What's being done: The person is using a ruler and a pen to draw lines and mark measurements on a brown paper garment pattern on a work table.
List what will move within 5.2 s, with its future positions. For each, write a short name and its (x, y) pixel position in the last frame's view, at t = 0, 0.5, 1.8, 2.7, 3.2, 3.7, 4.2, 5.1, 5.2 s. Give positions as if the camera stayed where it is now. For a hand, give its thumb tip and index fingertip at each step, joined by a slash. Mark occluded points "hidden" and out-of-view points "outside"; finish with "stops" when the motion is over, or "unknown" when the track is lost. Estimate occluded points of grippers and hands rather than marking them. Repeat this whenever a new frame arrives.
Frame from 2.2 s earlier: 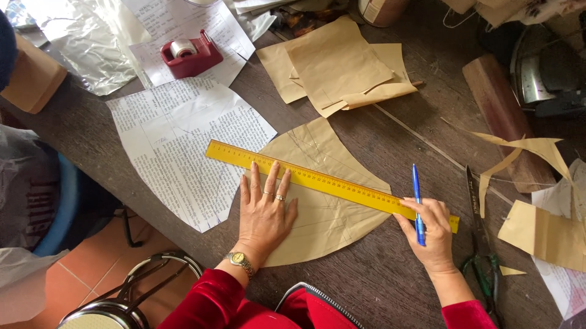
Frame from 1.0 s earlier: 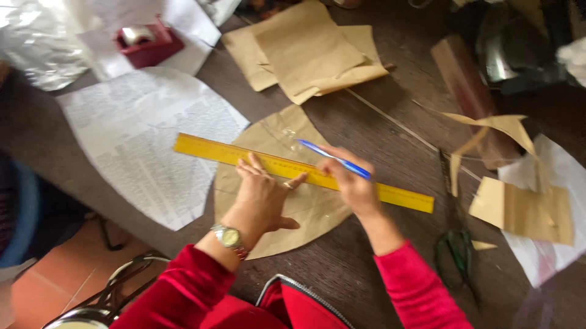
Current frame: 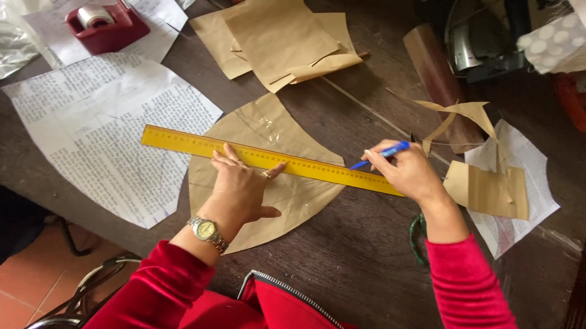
yellow ruler: (279, 164) (299, 170) (303, 166) (304, 165) (292, 191) (293, 190) (298, 191) (289, 193) (289, 192)
blue pen: (380, 155) (369, 178) (374, 185) (376, 190) (363, 196) (367, 195) (369, 195) (365, 202) (366, 203)
brown paper pattern with drawn lines: (262, 175) (268, 180) (266, 180) (273, 171) stops
left hand: (281, 220)/(284, 164) (278, 223)/(283, 204) (181, 192)/(182, 177) (180, 187)/(181, 172) (221, 194)/(206, 173) (222, 191)/(205, 175) (221, 190)/(209, 173) (212, 189)/(202, 170) (211, 190)/(202, 170)
right hand: (368, 153)/(366, 161) (364, 204)/(355, 180) (360, 203)/(361, 186) (358, 206)/(363, 188) (351, 213)/(349, 198) (355, 212)/(354, 198) (354, 210)/(356, 197) (345, 216)/(351, 204) (346, 217)/(352, 203)

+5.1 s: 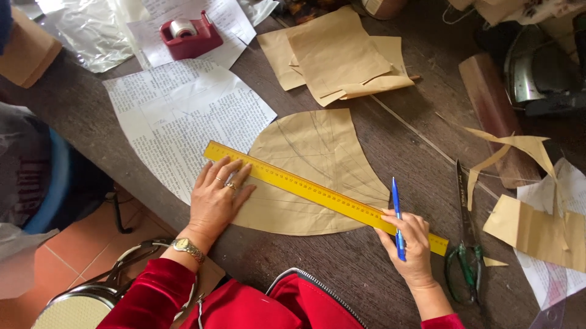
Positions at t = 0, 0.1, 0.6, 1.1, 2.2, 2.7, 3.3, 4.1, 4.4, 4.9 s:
blue pen: (398, 218) (400, 219) (401, 219) (401, 219) (414, 219) stops
left hand: (254, 183)/(249, 165) (254, 184)/(249, 165) (250, 183)/(248, 170) (249, 185)/(248, 170) (255, 184)/(261, 163) stops
right hand: (376, 230)/(384, 218) (378, 230)/(385, 217) (379, 229)/(387, 217) (378, 230)/(386, 218) (390, 227)/(397, 218) stops

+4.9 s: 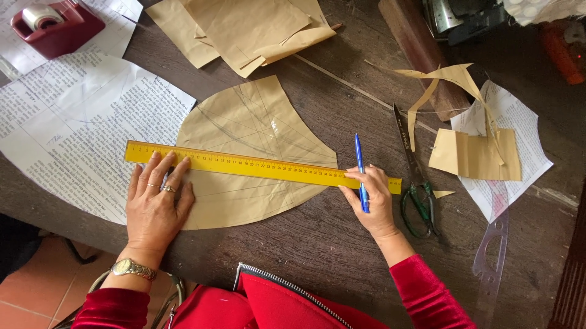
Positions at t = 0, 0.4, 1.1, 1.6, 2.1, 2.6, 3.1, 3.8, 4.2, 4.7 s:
blue pen: (362, 173) (338, 163) (212, 121) (328, 155) (343, 172) (343, 172) (344, 169) (355, 170) stops
left hand: (188, 182)/(188, 159) (188, 183)/(190, 158) (218, 200)/(216, 160) (183, 186)/(187, 165) (202, 192)/(183, 169) (195, 191)/(183, 171) (198, 192)/(189, 168) (219, 204)/(212, 168) (220, 203)/(224, 168) (220, 203)/(227, 166)
right hand: (342, 185)/(346, 176) (330, 164)/(323, 153) (200, 125)/(192, 119) (320, 161)/(314, 149) (327, 191)/(330, 169) (327, 188)/(331, 169) (326, 188)/(330, 168) (332, 187)/(341, 167) stops

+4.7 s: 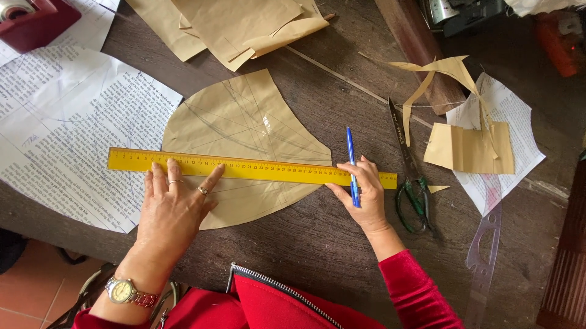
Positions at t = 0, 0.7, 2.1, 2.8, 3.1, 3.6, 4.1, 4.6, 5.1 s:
yellow ruler: (253, 170) (265, 171) (250, 172) (257, 172) (257, 172) (259, 173) (272, 157) (280, 151) (280, 149)
blue pen: (353, 167) (301, 155) (354, 156) (191, 159) (256, 172) (361, 173) (361, 168) stops
left hand: (214, 203)/(220, 164) (217, 209)/(228, 170) (224, 209)/(233, 167) (223, 205)/(213, 184) (221, 199)/(228, 166) (222, 210)/(232, 173) (237, 182)/(225, 139) (227, 152)/(214, 118) (227, 150)/(209, 119)
right hand: (326, 183)/(338, 165) (291, 159)/(285, 148) (340, 156)/(339, 162) (168, 168)/(161, 170) (249, 184)/(233, 171) (335, 189)/(348, 169) (333, 183)/(347, 167) stops

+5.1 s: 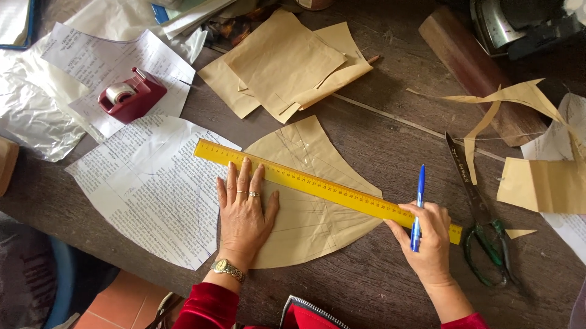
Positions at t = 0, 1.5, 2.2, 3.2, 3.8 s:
yellow ruler: (326, 190) (319, 185) (319, 184) (318, 183) (309, 192)
left hand: (275, 193)/(260, 166) (284, 193)/(281, 169) (283, 193)/(282, 169) (297, 187)/(274, 169) (279, 197)/(263, 175)
right hand: (387, 222)/(403, 206) (392, 220)/(402, 209) (391, 220)/(403, 209) (405, 195)/(402, 199) (393, 223)/(385, 213)

